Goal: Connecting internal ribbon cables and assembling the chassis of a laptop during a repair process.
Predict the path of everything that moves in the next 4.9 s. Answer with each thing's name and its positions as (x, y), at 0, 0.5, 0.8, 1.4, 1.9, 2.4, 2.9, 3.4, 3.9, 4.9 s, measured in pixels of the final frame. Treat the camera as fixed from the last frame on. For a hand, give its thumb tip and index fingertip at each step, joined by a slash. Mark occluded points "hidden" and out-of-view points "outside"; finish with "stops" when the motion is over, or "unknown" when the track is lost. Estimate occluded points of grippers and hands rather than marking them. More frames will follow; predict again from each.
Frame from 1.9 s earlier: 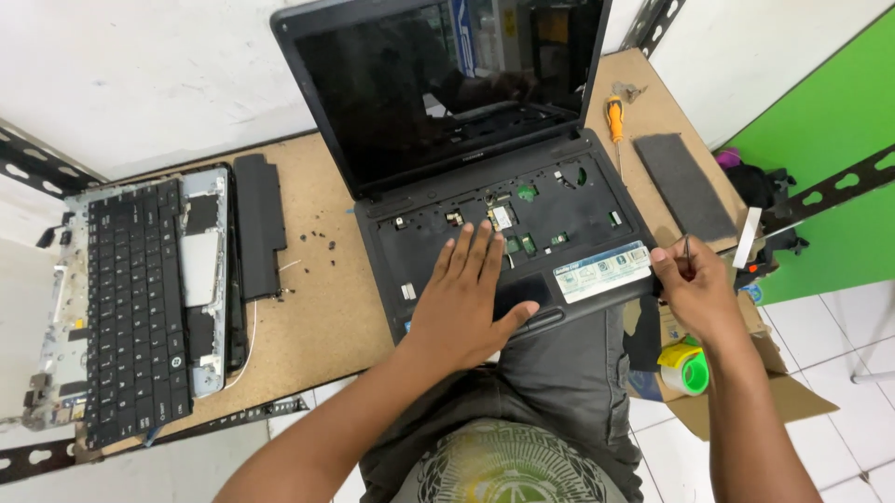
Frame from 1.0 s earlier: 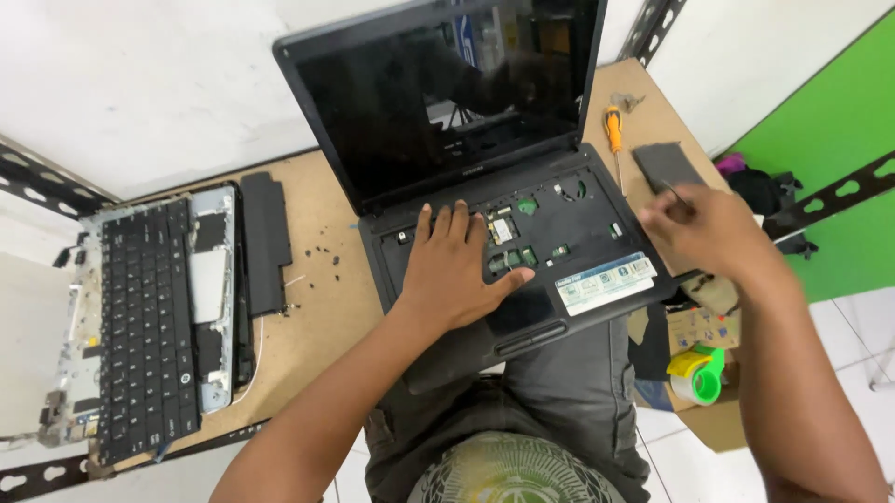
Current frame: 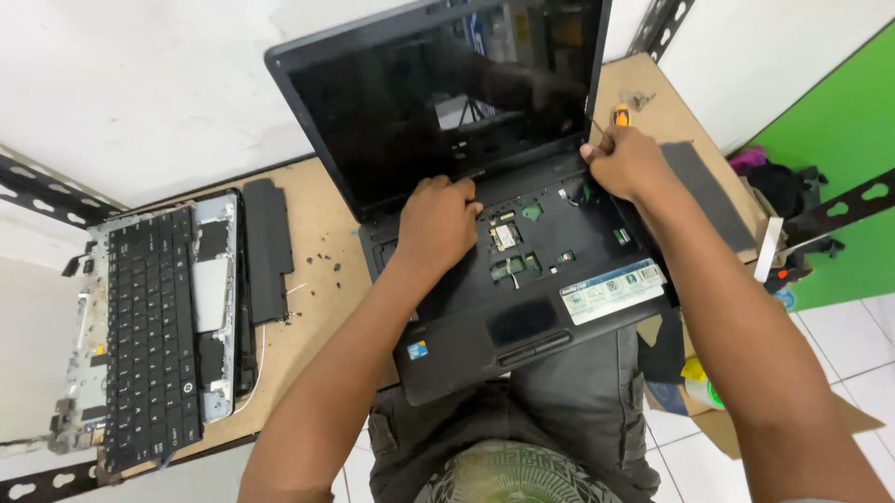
black laptop (screen and base): (475, 184) (477, 180) (477, 179) (477, 186) (486, 197) (481, 210) (476, 215) (468, 209) (473, 210) (464, 209)
black laptop palmrest cover: (517, 268) (520, 267) (520, 269) (520, 270) (518, 283) (517, 298) (501, 298) (494, 295) stops
thin metal pry tool: (600, 130) (599, 132) (597, 135) (601, 131) (602, 155) (602, 165) (436, 195) (433, 203) (434, 217) (421, 230)
left hand: (475, 206)/(470, 198) (484, 207)/(471, 192) (481, 216)/(471, 210) (456, 205)/(453, 204) (459, 214)/(453, 217) (389, 235)/(383, 232) (375, 246)/(355, 270) (372, 246)/(347, 262) (377, 251)/(360, 236) (418, 281)/(391, 242)
right hand: (587, 152)/(603, 164) (582, 153)/(602, 162) (583, 153)/(602, 164) (583, 153)/(602, 165) (589, 171)/(613, 186) (587, 195)/(610, 196) (436, 222)/(470, 227) (435, 223)/(466, 228) (429, 229)/(462, 239) (423, 245)/(455, 248)

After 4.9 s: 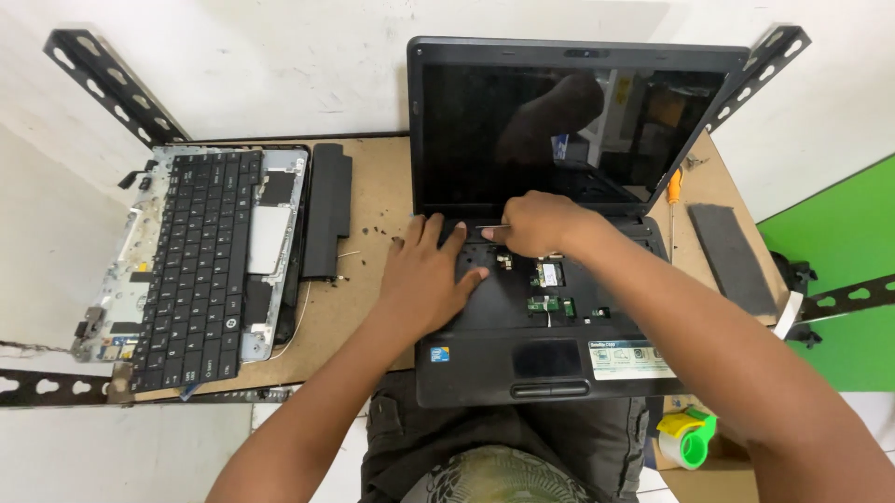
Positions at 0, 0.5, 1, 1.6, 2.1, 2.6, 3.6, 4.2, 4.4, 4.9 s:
thin metal pry tool: (489, 226) (490, 239) (490, 233) (502, 244) (489, 243) (487, 237) (451, 229) (456, 230) (509, 282) (616, 389)
left hand: (481, 272)/(460, 231) (495, 291)/(469, 241) (495, 287)/(500, 251) (511, 322)/(500, 283) (526, 326)/(498, 284) (536, 357)/(498, 283) (506, 417)/(510, 380) (500, 412)/(516, 398) (498, 405)/(520, 390) (537, 402)/(537, 397)
right hand: (490, 241)/(515, 251) (502, 292)/(531, 269) (503, 291)/(530, 263) (510, 284)/(538, 261) (505, 292)/(532, 262) (501, 287)/(513, 242) (462, 254)/(457, 222) (467, 267)/(479, 236) (528, 375)/(533, 385) (586, 369)/(558, 403)

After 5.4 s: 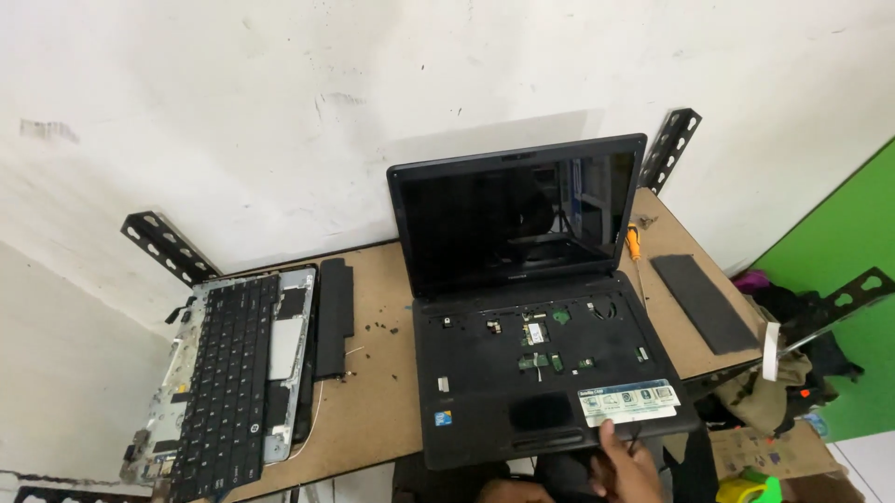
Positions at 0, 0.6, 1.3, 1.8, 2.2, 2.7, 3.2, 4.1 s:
black laptop (screen and base): (519, 286) (514, 285) (519, 289) (520, 317) (524, 313) (522, 307) stops
black laptop palmrest cover: (543, 363) (537, 367) (539, 365) (538, 403) (535, 397) (531, 390) stops
thin metal pry tool: (635, 436) (692, 437) (703, 400) (708, 413) (680, 381) (682, 387) stops
left hand: outside (537, 431)/(526, 424) (427, 438)/(465, 483) (413, 463)/outside (422, 358)/(407, 381) (415, 311)/(412, 323) (423, 298)/(425, 314) (414, 304)/(430, 319)
right hand: (604, 418)/(599, 427) (660, 401)/(640, 416) (673, 384)/(658, 409) (680, 405)/(713, 437) (655, 374)/(654, 425) (645, 372)/(656, 426) (646, 364)/(645, 420) (644, 368)/(635, 413)

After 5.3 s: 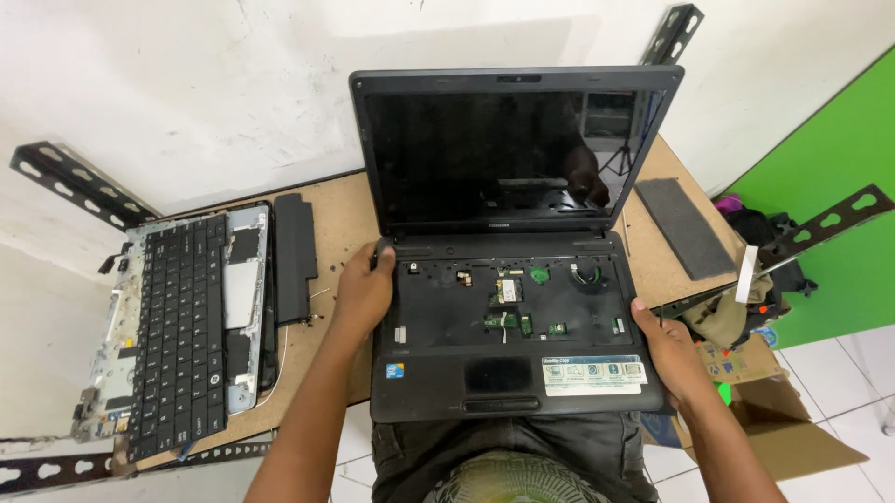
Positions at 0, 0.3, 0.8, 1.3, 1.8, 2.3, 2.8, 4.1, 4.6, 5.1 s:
black laptop (screen and base): (499, 235) (498, 240) (491, 235) (488, 233) (485, 234) (483, 233) (475, 268) stops
black laptop palmrest cover: (508, 321) (510, 326) (507, 316) (503, 312) (500, 313) (498, 310) (505, 299) (492, 208) (484, 187) (464, 177)
thin metal pry tool: (660, 316) (654, 318) (637, 296) (637, 296) (634, 316) (637, 318) hidden (693, 240) (645, 169) (585, 132)
left hand: (388, 246)/(387, 244) (388, 260)/(384, 252) (384, 253)/(376, 249) (390, 253)/(381, 260) (376, 260)/(375, 255) (378, 263)/(362, 234) (398, 229)/(368, 172) (342, 240)/(343, 249) (367, 267)/(366, 269) (372, 274)/(368, 274)
right hand: (623, 290)/(619, 346) (638, 296)/(655, 355) (630, 290)/(652, 341) (622, 289)/(626, 312) (615, 309)/(642, 345) (617, 308)/(650, 352) (631, 387)/(628, 328) (638, 189)/(637, 182) (599, 141)/(595, 121) (551, 109)/(547, 74)

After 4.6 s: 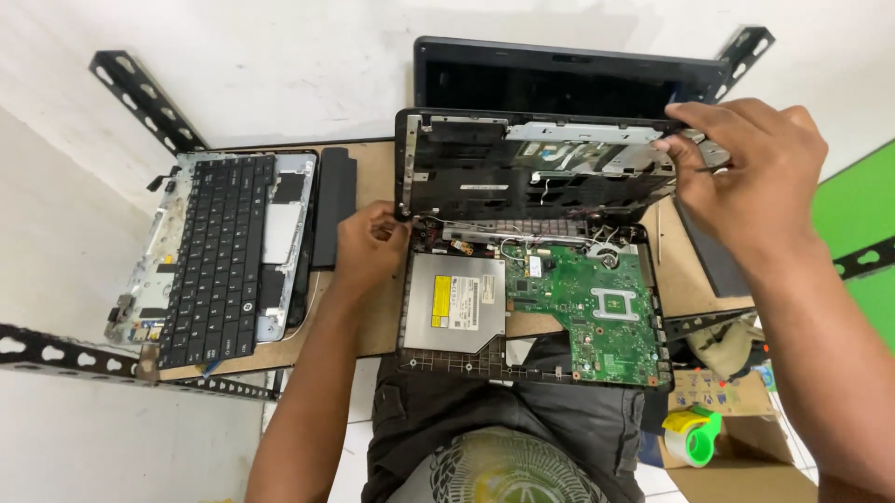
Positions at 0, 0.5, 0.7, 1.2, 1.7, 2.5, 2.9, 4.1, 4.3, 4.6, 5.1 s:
black laptop palmrest cover: (545, 163) (527, 151) (528, 149) (535, 133) (544, 139) (544, 141) stops
thin metal pry tool: (713, 168) (660, 124) (664, 131) (554, 245) (556, 245) (543, 245) hidden hidden hidden hidden hidden
left hand: (411, 226)/(410, 228) (414, 234)/(411, 233) (416, 232)/(413, 227) (411, 228)/(409, 199) (412, 226)/(405, 199) (411, 228)/(405, 204) (413, 229)/(407, 206) stops
right hand: (671, 135)/(672, 114) (629, 97)/(635, 60) (638, 88)/(647, 46) (548, 250)/(534, 239) (547, 251)/(534, 246) (543, 248)/(546, 256) (542, 263)/(530, 256) (536, 255)/(541, 253) (540, 245)/(542, 253) (532, 236)/(538, 257) (529, 239)/(528, 247)

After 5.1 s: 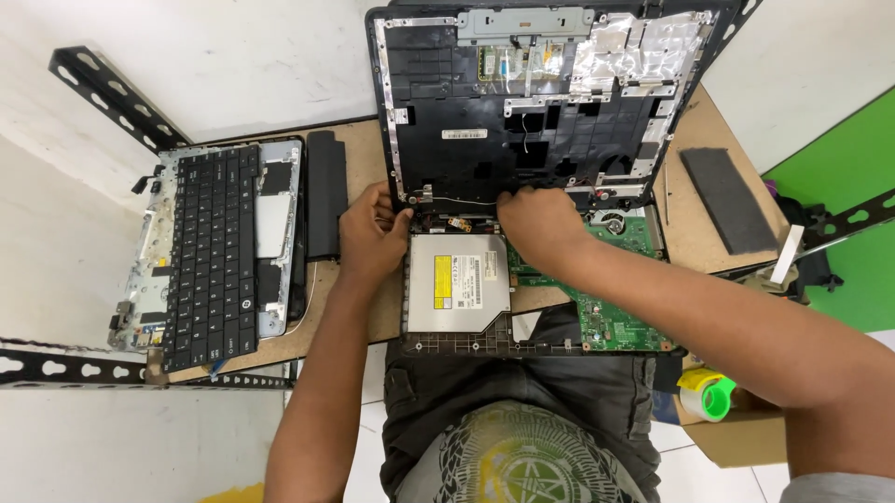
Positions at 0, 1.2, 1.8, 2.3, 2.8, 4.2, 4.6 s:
black laptop palmrest cover: (536, 109) (538, 112) (540, 112) (543, 110) (536, 108) (601, 175) (599, 196)
thin metal pry tool: hidden hidden hidden hidden (746, 141) (828, 246) (813, 265)
left hand: (404, 210)/(399, 188) (406, 216)/(395, 180) (400, 210)/(393, 179) (403, 212)/(395, 183) (405, 212)/(395, 183) (434, 265)/(434, 234) (447, 270)/(440, 256)
right hand: (525, 209)/(525, 218) (539, 218)/(543, 222) (540, 228)/(534, 210) (551, 212)/(545, 210) (696, 129)/(726, 129) (771, 221)/(776, 229) (760, 235)/(761, 241)

